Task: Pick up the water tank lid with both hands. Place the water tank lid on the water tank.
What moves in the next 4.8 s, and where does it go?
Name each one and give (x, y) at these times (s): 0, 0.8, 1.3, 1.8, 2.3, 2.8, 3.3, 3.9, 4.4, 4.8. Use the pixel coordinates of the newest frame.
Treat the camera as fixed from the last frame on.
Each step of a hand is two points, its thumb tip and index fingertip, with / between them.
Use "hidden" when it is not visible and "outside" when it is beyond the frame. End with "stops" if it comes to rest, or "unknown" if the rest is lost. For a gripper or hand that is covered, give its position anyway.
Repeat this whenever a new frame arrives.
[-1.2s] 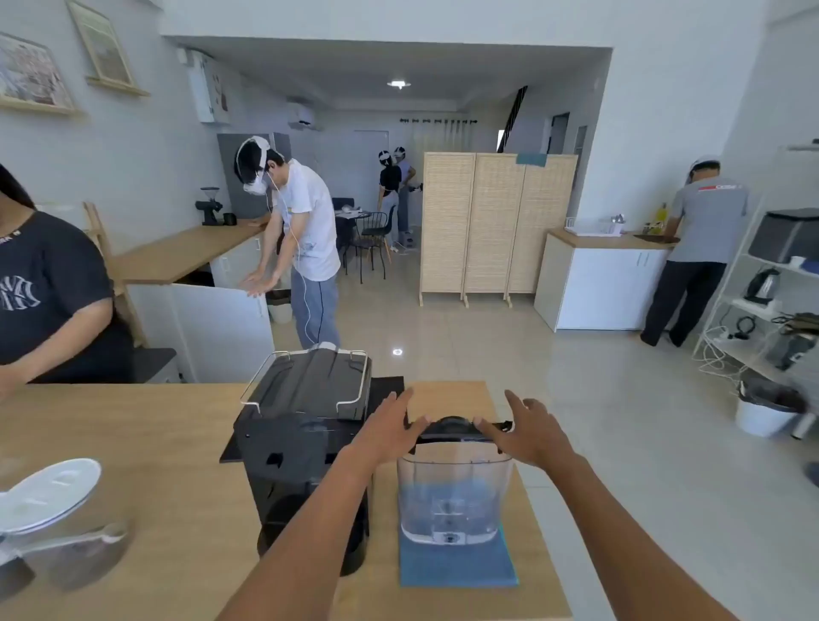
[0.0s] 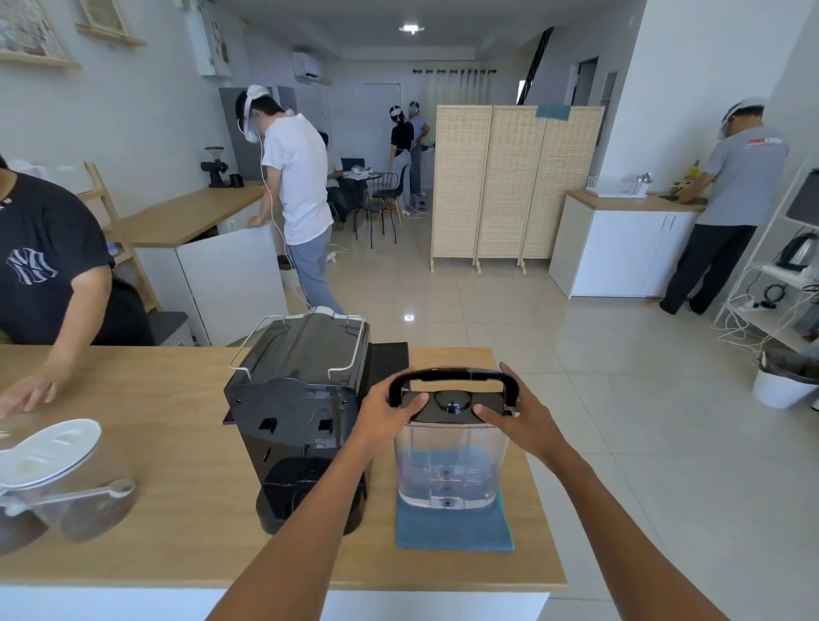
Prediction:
clear plastic water tank: (449, 461) (449, 461) (451, 468) (449, 468) (388, 476) (310, 476) (314, 469) (321, 481) (328, 489) (332, 486)
black water tank lid: (453, 396) (454, 408) (457, 418) (453, 417) (382, 408) (294, 406) (293, 398) (299, 404) (301, 413) (301, 412)
left hand: (424, 401)/(417, 374) (455, 435)/(434, 382) (454, 449)/(437, 387) (443, 454)/(428, 383) (362, 453)/(333, 373) (260, 447)/(234, 363) (255, 429)/(234, 358) (257, 429)/(244, 361) (265, 438)/(250, 372) (265, 441)/(250, 374)
right hand: (474, 410)/(495, 369) (464, 426)/(477, 379) (468, 456)/(476, 384) (466, 456)/(476, 385) (401, 454)/(419, 368) (283, 442)/(323, 363) (275, 428)/(321, 359) (287, 430)/(327, 368) (287, 441)/(329, 381) (289, 443)/(331, 382)

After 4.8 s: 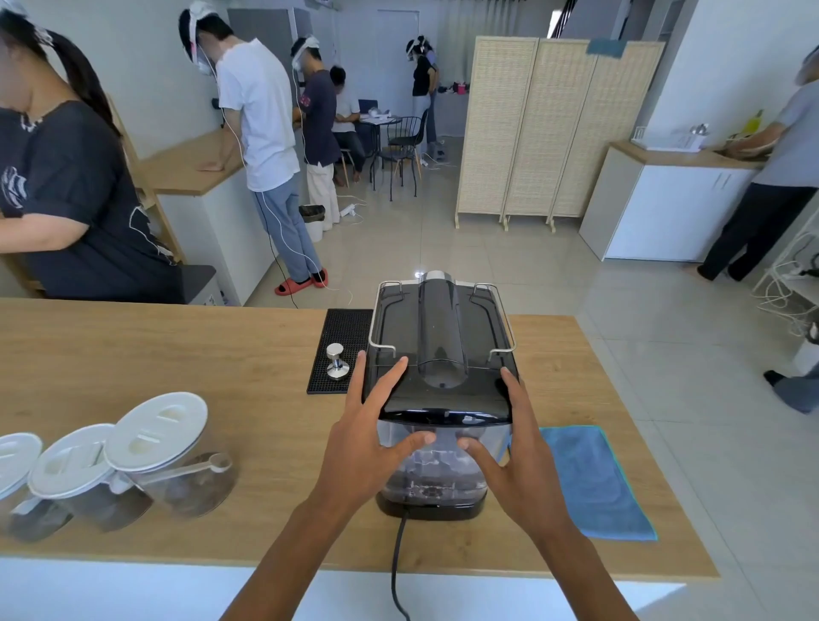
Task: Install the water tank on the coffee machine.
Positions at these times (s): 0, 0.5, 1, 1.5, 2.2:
clear plastic water tank: (438, 464) (435, 460) (390, 449) stops
black water tank lid: (444, 396) (441, 394) (423, 387) stops
left hand: (439, 435)/(408, 356) (438, 437)/(413, 365) (535, 461)/(525, 392) (557, 567)/(542, 506) (527, 572)/(509, 528)
right hand: (459, 437)/(506, 368) (484, 442)/(520, 374) (592, 460)/(611, 395) (590, 524)/(602, 478) (583, 562)/(595, 514)

